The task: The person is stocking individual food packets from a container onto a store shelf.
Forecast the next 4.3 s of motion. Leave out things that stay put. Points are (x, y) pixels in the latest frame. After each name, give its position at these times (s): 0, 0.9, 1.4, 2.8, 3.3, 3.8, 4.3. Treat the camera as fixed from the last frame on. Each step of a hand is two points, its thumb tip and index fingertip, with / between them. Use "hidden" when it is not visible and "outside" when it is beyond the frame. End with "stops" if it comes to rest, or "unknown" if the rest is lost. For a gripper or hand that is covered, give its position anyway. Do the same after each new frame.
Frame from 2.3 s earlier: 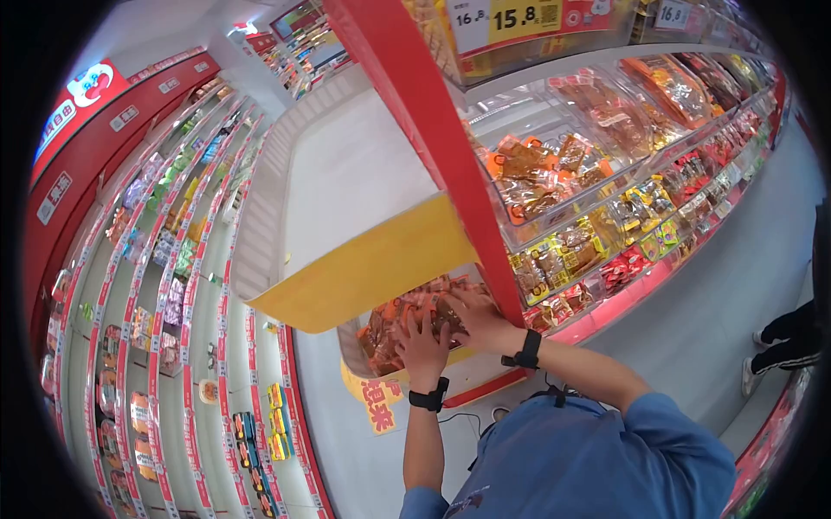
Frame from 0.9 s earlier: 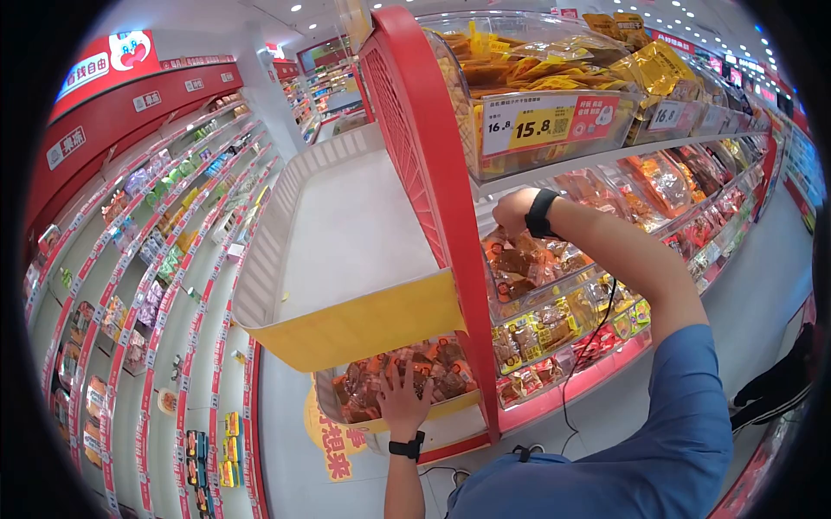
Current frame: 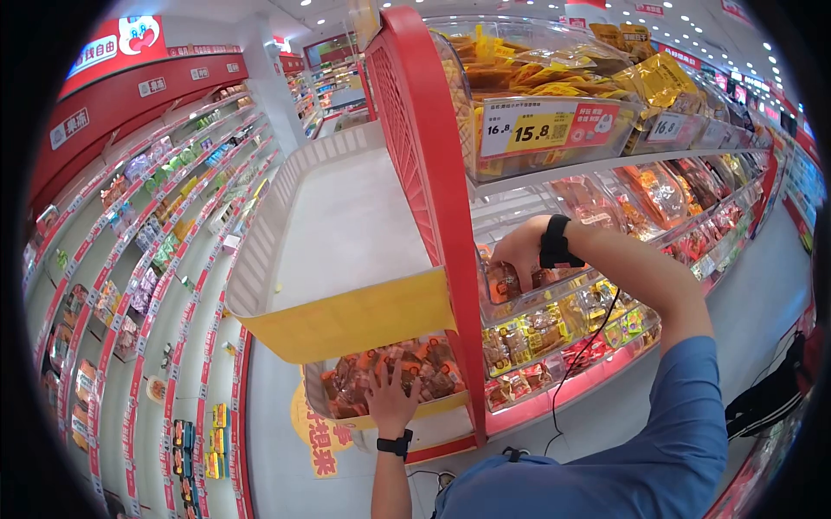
bunch of orange-brown snack packets: (508, 278) (503, 267) (524, 250) (412, 370) hidden hidden hidden
left hand: (418, 382)/(397, 361) (416, 383)/(396, 361) (413, 385)/(396, 362) (376, 385)/(369, 363) (421, 382)/(409, 365) (422, 378)/(403, 358) (421, 378)/(402, 359)
right hand: (527, 297)/(509, 280) (520, 274)/(499, 255) (545, 249)/(542, 230) (422, 390)/(420, 365) (542, 313)/(535, 302) (557, 252)/(530, 230) (577, 276)/(550, 251)

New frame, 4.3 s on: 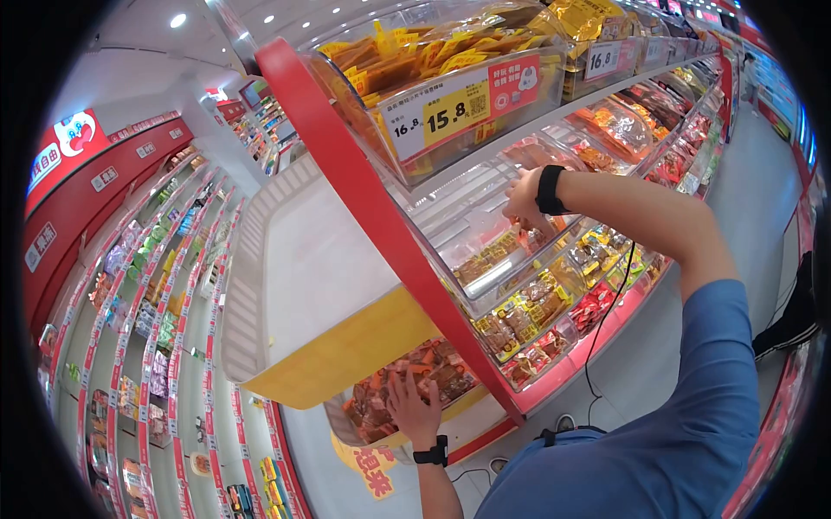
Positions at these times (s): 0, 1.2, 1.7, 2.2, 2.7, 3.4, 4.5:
small bunch of orange-brown snack packets: (532, 227) (593, 224) (528, 308) (515, 322) (520, 325) (511, 356) (497, 364)
orange-topped snack packet: hidden hidden hidden hidden hidden (566, 342) (545, 319)
left hand: (432, 385)/(409, 371) (446, 399)/(438, 383) (522, 344)/(502, 315) (518, 346)/(506, 328) (518, 352)/(501, 335) (507, 370)/(496, 344) (512, 375)/(485, 352)
right hand: (556, 240)/(522, 221) (602, 249)/(595, 205) (548, 327)/(541, 275) (534, 336)/(526, 301) (553, 317)/(536, 303) (563, 358)/(568, 325) (560, 315)/(559, 320)

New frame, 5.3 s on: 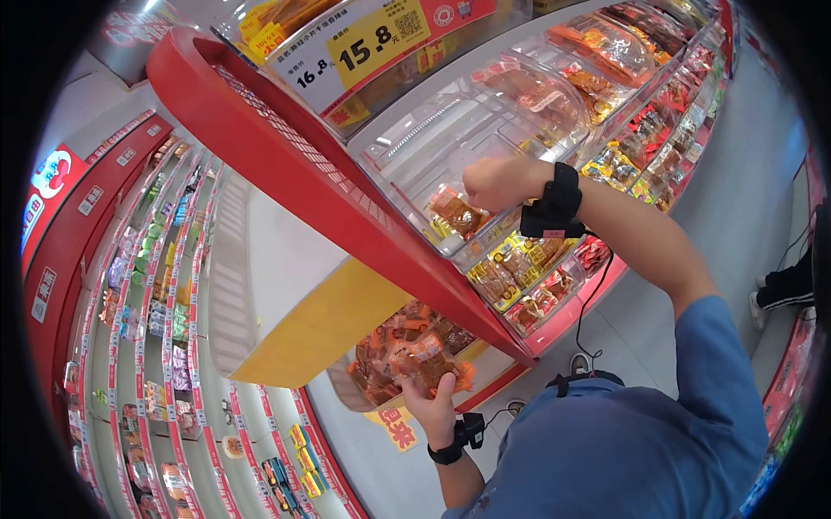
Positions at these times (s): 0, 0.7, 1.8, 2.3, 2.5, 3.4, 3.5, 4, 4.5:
small bunch of orange-brown snack packets: (428, 363) (449, 350) (454, 354) (449, 347) (457, 346) (467, 341) (467, 336) hidden hidden
orange-topped snack packet: hidden hidden (480, 163) (477, 196) (477, 197) (472, 201) stops
orange-topped snack packet: hidden hidden hidden hidden hidden hidden hidden (507, 217) (495, 169)
left hand: (448, 376)/(407, 351) (459, 364)/(436, 343) (469, 366)/(453, 338) (467, 357)/(455, 336) (471, 351)/(459, 332) (479, 356)/(469, 332) (479, 349)/(469, 328) (457, 353)/(463, 338) (459, 339)/(438, 318)
right hand: (478, 204)/(479, 194) (461, 215)/(464, 211) (509, 157)/(500, 146) (488, 185)/(502, 173) (485, 193)/(490, 176) (472, 149)/(472, 141) (491, 183)/(492, 180) (525, 209)/(518, 194) (508, 170)/(511, 154)

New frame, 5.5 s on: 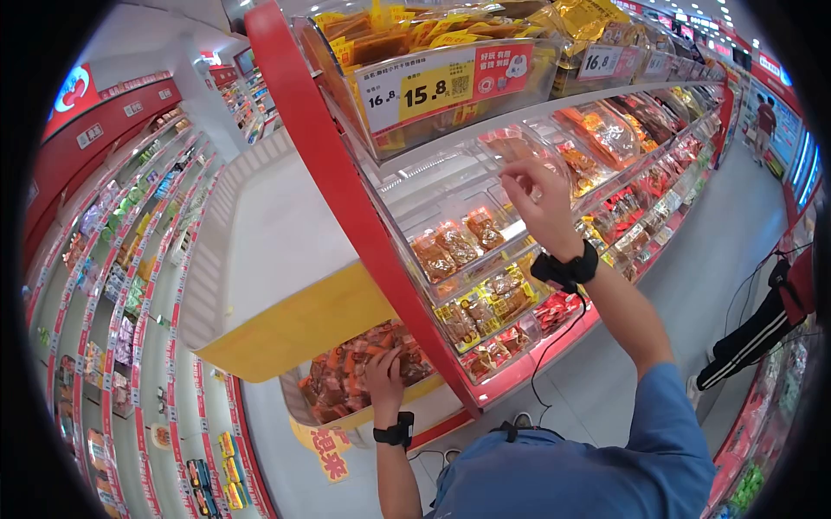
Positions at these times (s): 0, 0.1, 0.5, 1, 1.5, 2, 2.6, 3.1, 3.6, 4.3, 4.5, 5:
orange-topped snack packet: hidden hidden (451, 358) (508, 302) (525, 181) (509, 202) stops
left hand: (399, 363)/(397, 353) (390, 367)/(388, 355) (434, 384)/(436, 362) (444, 379)/(440, 354) (405, 362)/(388, 342) (404, 363)/(393, 353) (407, 366)/(398, 358) stops
right hand: (503, 186)/(503, 183) (515, 224)/(515, 220) (486, 405)/(480, 383) (510, 311)/(502, 290) (533, 175)/(523, 139) (516, 198)/(523, 194) (509, 196)/(512, 196) (509, 203)/(511, 202) (505, 208)/(514, 204) (487, 231)/(497, 240) (486, 226)/(503, 232) (457, 247)/(461, 247)

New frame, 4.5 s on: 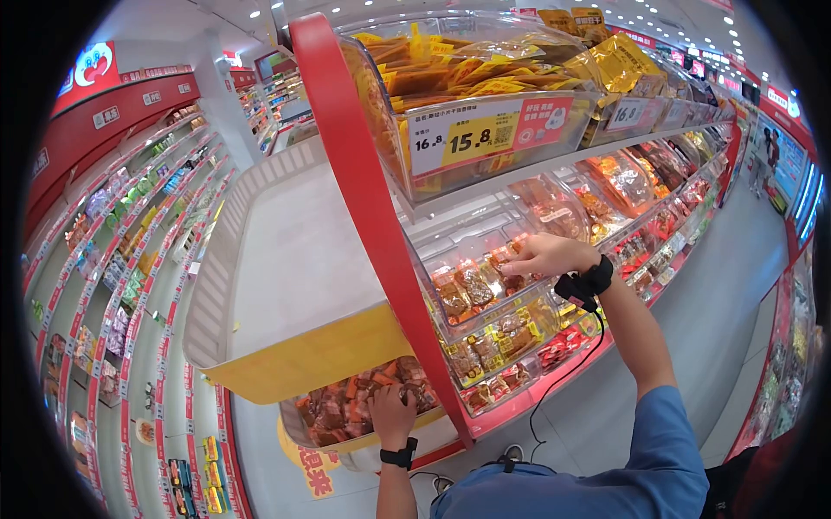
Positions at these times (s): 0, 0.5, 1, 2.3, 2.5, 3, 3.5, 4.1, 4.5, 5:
orange-topped snack packet: hidden hidden hidden (396, 394) (427, 421) (513, 331) (444, 243) (430, 248) (426, 247) (430, 260)
left hand: (409, 393)/(401, 390) (412, 395)/(402, 390) (413, 398)/(401, 391) (390, 408)/(388, 411) (415, 428)/(413, 427) (374, 397)/(353, 380) (377, 403)/(356, 389) (376, 400)/(356, 391) stops
right hand: (506, 270)/(519, 275) (478, 291)/(479, 288) (473, 298)/(482, 293) (518, 309)/(515, 314) (467, 427)/(469, 416) (517, 289)/(500, 294) (453, 225)/(457, 233) (433, 239)/(439, 243) (435, 241)/(442, 243) (443, 260)/(449, 257)

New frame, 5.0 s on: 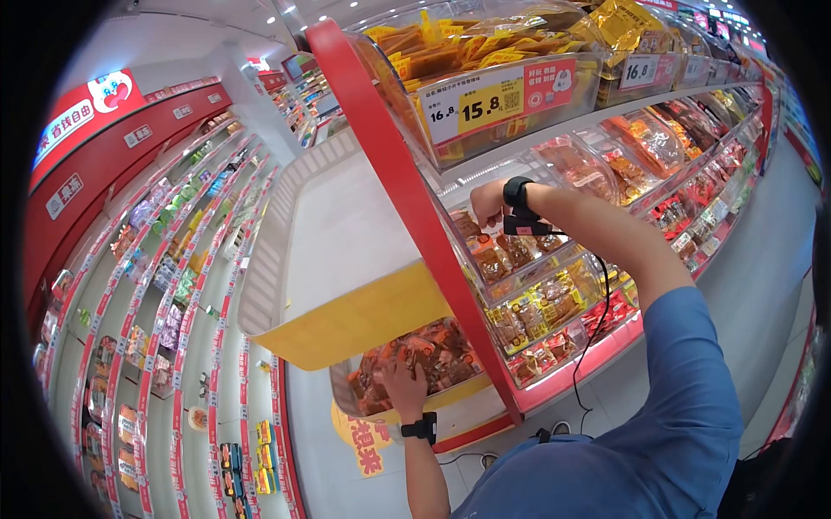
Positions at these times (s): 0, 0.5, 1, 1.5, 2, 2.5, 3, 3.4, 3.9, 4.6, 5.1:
orange-topped snack packet: (466, 227) (466, 227) (466, 227) (466, 227) (466, 227) (466, 227) (466, 227) (466, 227) (472, 226) (470, 210) (472, 231)
orange-topped snack packet: hidden (429, 379) (507, 340) (537, 195) (514, 208) (508, 204) (514, 191) hidden hidden hidden (513, 171)
left hand: (418, 367)/(403, 357) (422, 393)/(419, 391) (493, 381)/(490, 360) (428, 366)/(421, 355) (433, 368)/(416, 361) (430, 366)/(419, 363) stops
right hand: (482, 229)/(487, 226) (503, 218)/(506, 208) (526, 347)/(513, 334) (541, 181)/(531, 194) (520, 207)/(512, 199) (518, 191)/(507, 190) (501, 163)/(493, 156) (474, 236)/(446, 199) (462, 225)/(464, 215) (454, 215)/(456, 216) (451, 224)/(448, 216)

